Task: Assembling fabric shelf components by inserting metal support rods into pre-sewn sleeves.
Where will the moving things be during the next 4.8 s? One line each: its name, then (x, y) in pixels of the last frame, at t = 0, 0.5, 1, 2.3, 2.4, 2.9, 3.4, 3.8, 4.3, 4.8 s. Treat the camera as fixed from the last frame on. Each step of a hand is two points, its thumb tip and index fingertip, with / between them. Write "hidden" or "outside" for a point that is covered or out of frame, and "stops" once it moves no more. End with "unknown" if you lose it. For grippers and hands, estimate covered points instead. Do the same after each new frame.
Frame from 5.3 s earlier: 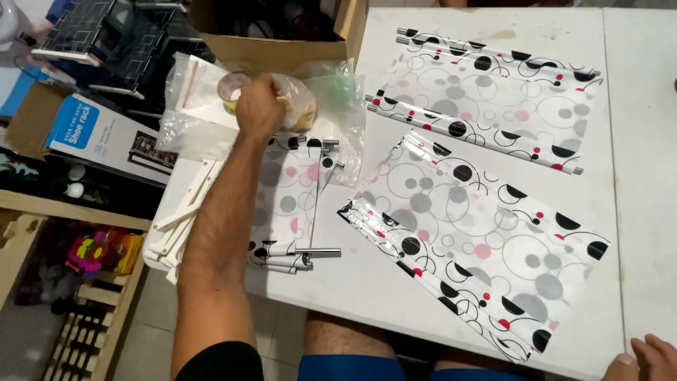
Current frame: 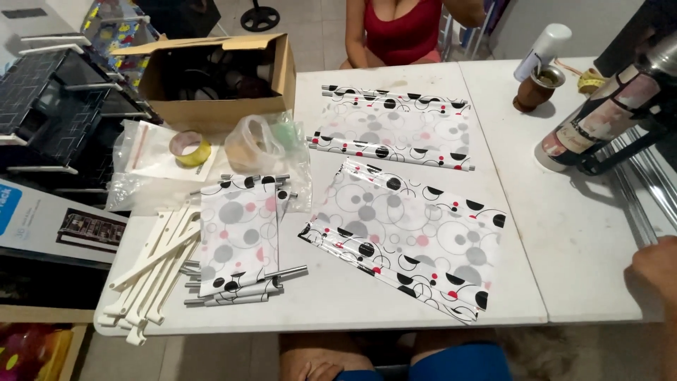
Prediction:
silver metal rod: hidden (642, 293) (615, 288) (535, 259) (528, 278) (558, 292) (544, 323) (548, 356) (537, 351) (536, 352)
silver metal rod: hidden (656, 290) (619, 293) (577, 260) (573, 286) (614, 293) (580, 321) (574, 347) (562, 342) (564, 343)
right hand: (645, 262)/(651, 258) (634, 298)/(635, 285) outside/(673, 291) (552, 318)/(546, 331) (558, 337)/(550, 343) (609, 357)/(603, 359) outside outside outside outside

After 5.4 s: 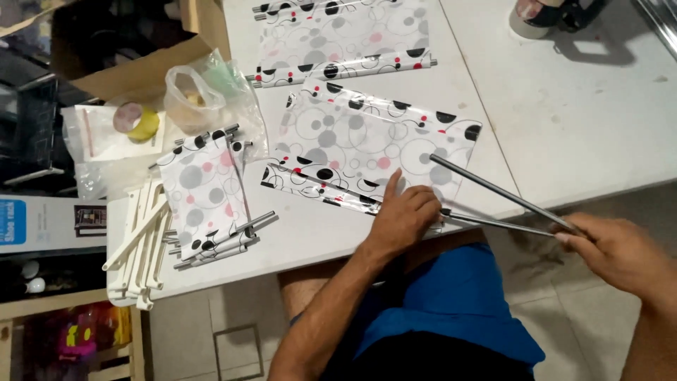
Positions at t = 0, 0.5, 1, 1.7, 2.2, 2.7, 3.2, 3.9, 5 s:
white circle-patterned fabric sheet: (376, 151) (360, 159) (377, 163) (380, 161) (376, 144) (378, 144) (376, 143) (366, 152) (391, 147)
silver metal rod: (497, 223) (494, 223) (372, 199) (370, 194) (333, 174) (346, 170) stops
silver metal rod: (502, 194) (521, 193) (457, 185) (456, 185) (543, 156) (551, 202) (556, 191) (535, 191) (547, 199)
left hand: (442, 218)/(438, 208) (418, 208)/(422, 210) (459, 235)/(462, 228) (447, 232)/(449, 231) (441, 203)/(441, 192) (470, 150)/(474, 148) (466, 149)/(472, 149) (462, 155)/(474, 157) (516, 177)/(525, 177)
right hand: (562, 237)/(562, 242) (581, 235)/(575, 234) (488, 237)/(482, 230) (480, 240)/(479, 229) (584, 220)/(576, 213) (616, 250)/(613, 240) (629, 229)/(626, 219) (596, 223)/(591, 215) (618, 189)/(591, 187)

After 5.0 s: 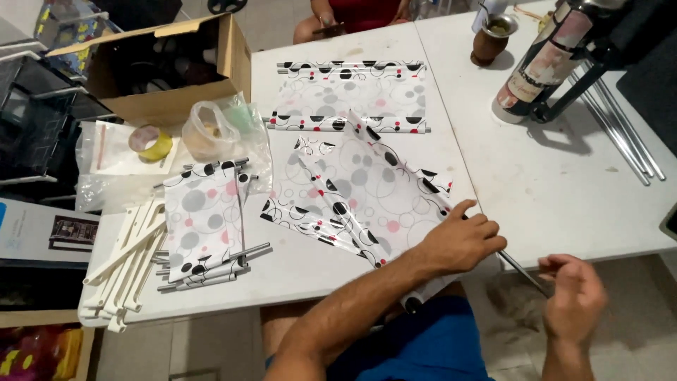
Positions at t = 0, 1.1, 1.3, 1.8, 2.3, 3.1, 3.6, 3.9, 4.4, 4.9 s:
white circle-patterned fabric sheet: (383, 203) (379, 225) (378, 225) (373, 222) (372, 222) (373, 224) (370, 221) (380, 224) stops
silver metal rod: (513, 265) (404, 228) stops
left hand: (489, 242)/(496, 244) (363, 241)/(364, 232) (362, 241)/(362, 231) (362, 240)/(361, 231) (362, 240)/(360, 230) (362, 240)/(360, 229) (298, 229)/(301, 199) (369, 245)/(364, 225) stops
right hand: (572, 263)/(551, 259) (425, 273)/(441, 242) (434, 261)/(443, 239) (455, 245)/(452, 235) (455, 244)/(453, 235) (456, 243)/(453, 234) (539, 219)/(502, 198) (424, 237)/(431, 225) stops

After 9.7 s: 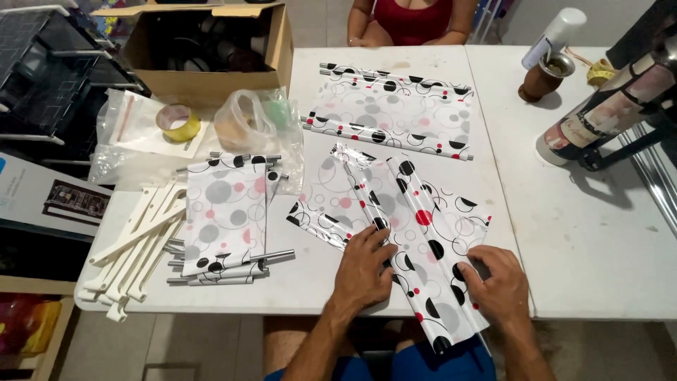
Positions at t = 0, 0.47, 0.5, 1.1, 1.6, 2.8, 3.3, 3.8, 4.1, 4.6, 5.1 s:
white circle-patterned fabric sheet: (420, 248) (419, 248) (420, 250) (417, 250) (421, 247) (436, 234) (408, 134) (392, 119) stops
silver metal rod: (440, 257) (440, 257) (441, 258) (441, 258) (442, 258) (454, 204) (422, 103) (408, 108) stops
left hand: (389, 273)/(396, 249) (380, 267)/(390, 237) (378, 265)/(388, 232) (380, 256)/(373, 226) (393, 267)/(394, 247) (393, 265)/(391, 237) (393, 260)/(388, 237) (394, 262)/(389, 241) (395, 268)/(391, 246) (402, 267)/(396, 251) (405, 266)/(399, 254)
right hand: (461, 266)/(468, 254) (476, 262)/(479, 247) (483, 261)/(485, 244) (530, 260)/(524, 243) (459, 288)/(471, 259) (493, 252)/(505, 244) (476, 122)/(483, 111) (404, 156)/(405, 131) (484, 196)/(493, 169) (525, 227)/(533, 240) (626, 215)/(666, 208)

